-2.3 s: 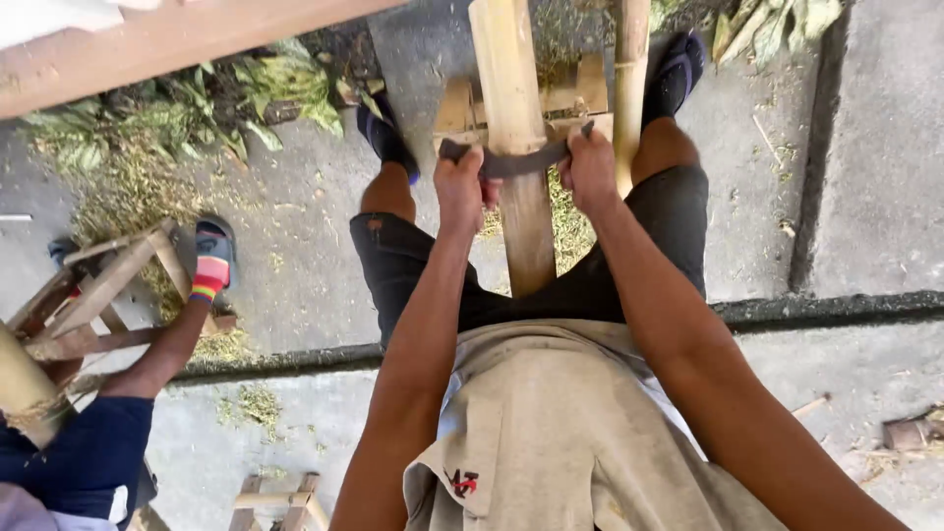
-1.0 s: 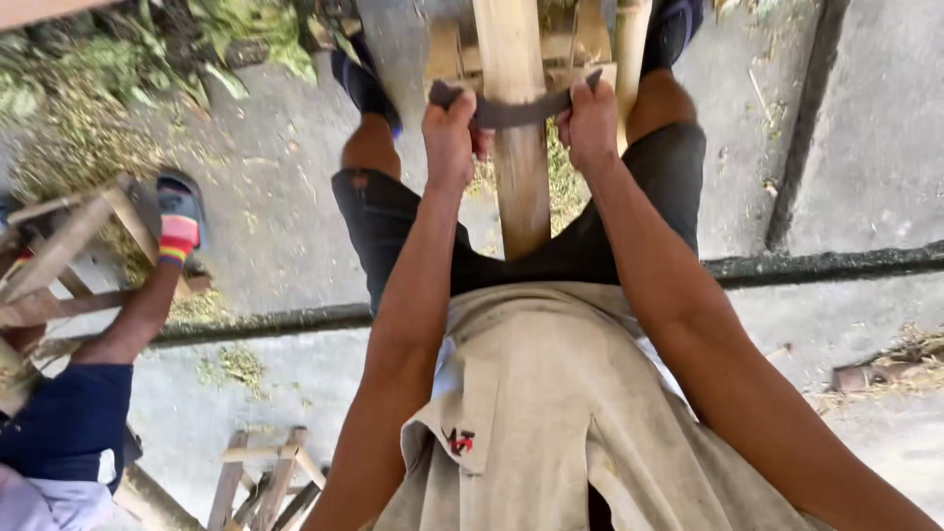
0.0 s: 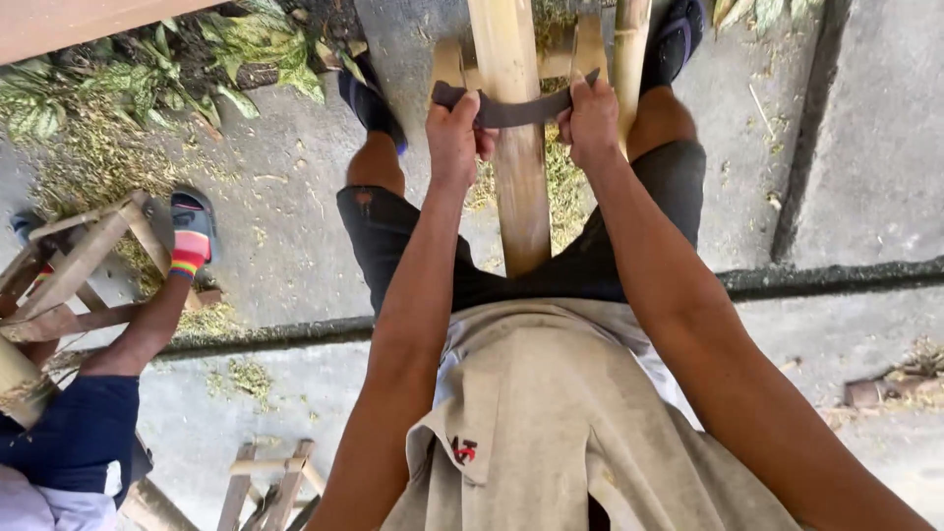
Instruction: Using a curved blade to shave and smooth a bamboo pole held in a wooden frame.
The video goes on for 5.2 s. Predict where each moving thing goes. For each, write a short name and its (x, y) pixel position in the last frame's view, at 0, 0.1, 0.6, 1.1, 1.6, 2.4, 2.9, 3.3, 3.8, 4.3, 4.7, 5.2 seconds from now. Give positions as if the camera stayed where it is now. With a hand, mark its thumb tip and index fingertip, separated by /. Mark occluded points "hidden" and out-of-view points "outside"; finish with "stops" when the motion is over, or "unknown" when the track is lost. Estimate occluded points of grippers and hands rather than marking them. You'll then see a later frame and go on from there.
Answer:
curved dark blade: (513, 114) (518, 138) (516, 145) (514, 114) (520, 146) (511, 117) (393, 184) (397, 214) (405, 214) (400, 221) (403, 221) (395, 227)
thick shaved bamboo pole: (512, 109) (512, 109) (512, 109) (512, 109) (512, 109) (512, 109) (512, 109) (512, 109) (512, 109) (512, 143) (511, 160) (494, 191)
left hand: (475, 104)/(482, 122) (478, 114)/(484, 127) (479, 116)/(477, 113) (476, 90)/(484, 111) (474, 115)/(474, 102) (467, 100)/(479, 112) (331, 212)/(354, 212) (341, 247)/(360, 243) (352, 225)/(371, 228) (360, 223)/(367, 221) (359, 225)/(365, 223) (360, 227)/(363, 229)
right hand: (580, 97)/(578, 111) (581, 93)/(577, 107) (580, 108)/(577, 114) (580, 75)/(580, 85) (587, 91)/(582, 107) (583, 81)/(578, 90) (515, 47)/outside (498, 201)/(494, 179) (521, 256)/(514, 211) (528, 256)/(526, 229) (531, 248)/(526, 225) (561, 206)/(559, 188)

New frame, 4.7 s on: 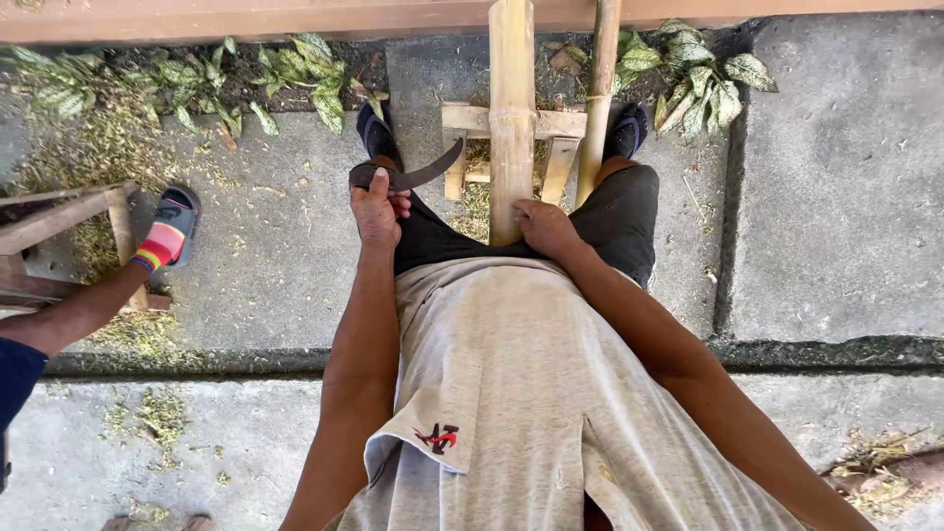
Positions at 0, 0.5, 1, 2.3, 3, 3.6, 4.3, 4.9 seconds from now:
curved dark blade: (416, 177) (408, 180) (418, 172) (440, 158) (441, 167) (437, 160) (488, 145) (502, 139)
thick shaved bamboo pole: (512, 124) (502, 124) (502, 124) (515, 104) (516, 110) (506, 112) (523, 108) (520, 107)
left hand: (380, 169)/(383, 175) (381, 170)/(381, 177) (394, 156)/(392, 162) (404, 155)/(405, 163) (410, 160)/(409, 168) (411, 154)/(410, 162) (451, 132)/(456, 142) (474, 118)/(474, 130)
right hand: (517, 221)/(513, 204) (542, 188)/(539, 180) (533, 194)/(532, 182) (502, 202)/(511, 185) (494, 203)/(540, 179) (498, 226)/(531, 196) (494, 201)/(530, 183) (493, 202)/(532, 183)

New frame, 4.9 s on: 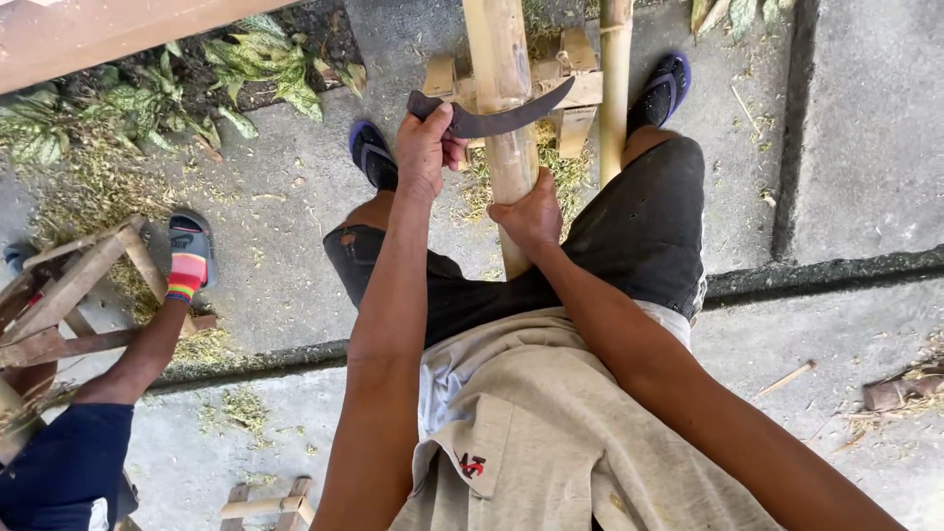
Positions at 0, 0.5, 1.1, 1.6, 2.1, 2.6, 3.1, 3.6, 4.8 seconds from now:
curved dark blade: (491, 124) (499, 130) (486, 148) (488, 138) (489, 121) (494, 142) (493, 129) (519, 187) (415, 182)
thick shaved bamboo pole: (503, 106) (504, 108) (500, 105) (501, 102) (502, 98) (499, 100) (509, 101) (512, 114) (494, 126)
left hand: (447, 104)/(452, 117) (452, 116)/(458, 130) (447, 100)/(449, 116) (455, 91)/(456, 103) (463, 93)/(465, 100) (462, 98)/(462, 104) (439, 124)/(409, 107) (469, 204)/(469, 198) (425, 216)/(427, 230)
right hand: (492, 208)/(540, 166) (491, 209)/(542, 165) (490, 210)/(542, 164) (490, 210)/(544, 164) (489, 207)/(542, 167) (491, 209)/(546, 164) (495, 209)/(546, 166) (492, 209)/(546, 167) (714, 265)/(692, 259)

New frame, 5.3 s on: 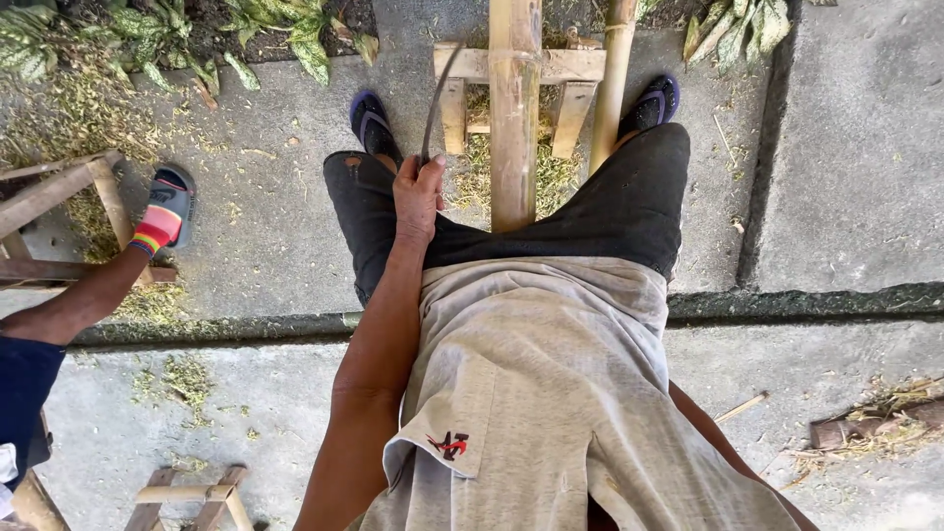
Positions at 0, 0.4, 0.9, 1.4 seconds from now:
curved dark blade: (432, 112) (418, 136) (397, 75) (408, 60)
wooden sawhorse frame: (519, 65) (519, 65) (519, 65) (518, 94)
left hand: (441, 160)/(439, 171) (446, 165)/(430, 160) (424, 120)/(420, 122) (429, 92)/(439, 95)
right hand: (680, 268)/(661, 263) (674, 255)/(657, 250) (627, 114)/(634, 109) (609, 85)/(595, 96)

